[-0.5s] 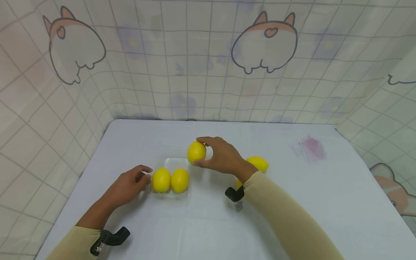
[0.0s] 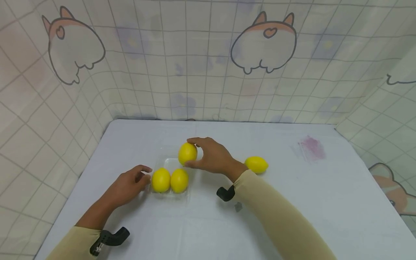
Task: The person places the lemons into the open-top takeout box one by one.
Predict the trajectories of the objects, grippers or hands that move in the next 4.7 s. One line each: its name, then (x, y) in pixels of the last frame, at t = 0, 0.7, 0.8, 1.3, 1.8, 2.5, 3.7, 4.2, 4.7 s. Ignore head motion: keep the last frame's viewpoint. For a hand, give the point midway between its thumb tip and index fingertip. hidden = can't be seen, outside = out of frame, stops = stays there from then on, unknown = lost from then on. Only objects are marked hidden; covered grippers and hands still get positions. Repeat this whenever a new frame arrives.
yellow lemon: (188, 155) (176, 155) (175, 155) (171, 156) (170, 157) (173, 161) stops
right hand: (187, 152) (176, 153) (175, 153) (172, 154) (170, 156) (180, 152) (216, 159) (228, 163) (240, 167)

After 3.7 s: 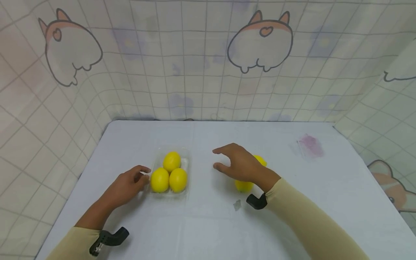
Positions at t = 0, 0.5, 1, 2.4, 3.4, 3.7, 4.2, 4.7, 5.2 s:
yellow lemon: (244, 185) (244, 185) (244, 185) (242, 182) (232, 182) (224, 174) (212, 164) (201, 159) (193, 155)
right hand: (214, 159) (226, 162) (238, 166) (242, 179) (230, 180) (223, 172) (211, 163) (201, 157) (192, 153)

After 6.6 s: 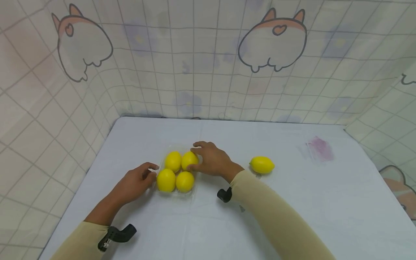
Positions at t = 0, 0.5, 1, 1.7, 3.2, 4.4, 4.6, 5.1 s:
right hand: (189, 158) (192, 155) (210, 153) (237, 153) (263, 163) (251, 162) (251, 163) (246, 159)

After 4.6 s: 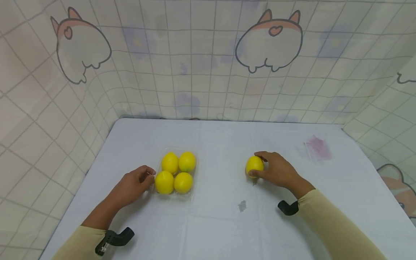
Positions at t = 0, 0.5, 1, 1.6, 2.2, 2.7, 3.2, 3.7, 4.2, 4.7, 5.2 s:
yellow lemon: (254, 167) (249, 163) (237, 158) (222, 155) (210, 154) (199, 154) (188, 156) (180, 161) (174, 164) stops
right hand: (249, 162) (244, 159) (232, 155) (218, 152) (206, 151) (196, 152) (185, 154) (177, 158) (175, 161) (209, 158) (253, 158)

